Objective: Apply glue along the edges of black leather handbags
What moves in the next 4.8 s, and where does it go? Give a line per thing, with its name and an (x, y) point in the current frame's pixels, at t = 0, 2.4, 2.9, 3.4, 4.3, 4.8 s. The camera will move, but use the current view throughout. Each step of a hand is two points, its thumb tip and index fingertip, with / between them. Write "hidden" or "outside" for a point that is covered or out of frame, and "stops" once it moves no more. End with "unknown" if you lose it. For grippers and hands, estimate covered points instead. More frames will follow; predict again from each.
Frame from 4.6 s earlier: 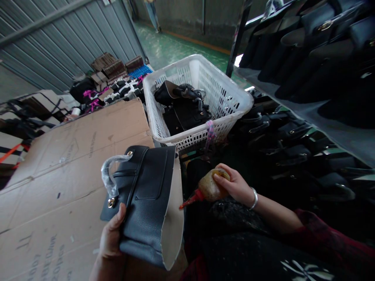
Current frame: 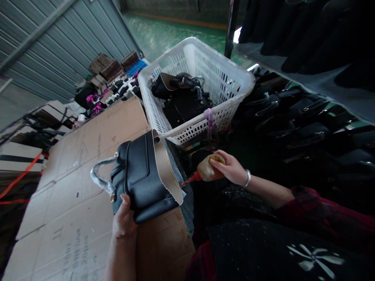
black leather handbag: (145, 176) hidden (136, 192) (138, 193) (140, 193) (145, 199)
glue bottle with red nozzle: (209, 169) (206, 162) (201, 164) (203, 160) (206, 166) (207, 167)
right hand: (209, 162)/(212, 161) (207, 155)/(210, 155) (201, 156)/(203, 157) (203, 154)/(206, 153) (206, 159)/(209, 159) (206, 160)/(209, 160)

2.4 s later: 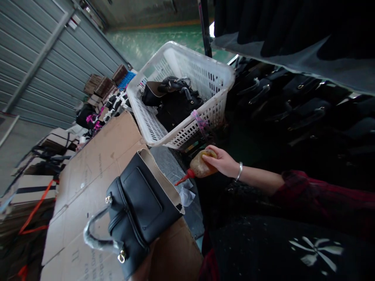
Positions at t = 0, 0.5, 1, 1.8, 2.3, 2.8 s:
black leather handbag: hidden (141, 205) (143, 205) (145, 205) (152, 210) (150, 198)
glue bottle with red nozzle: (202, 165) (198, 167) (198, 163) (202, 169) (204, 169) (211, 171)
right hand: (201, 157)/(205, 156) (196, 160)/(200, 159) (197, 157)/(201, 155) (201, 161)/(205, 160) (201, 162)/(205, 161) (209, 163)/(211, 162)

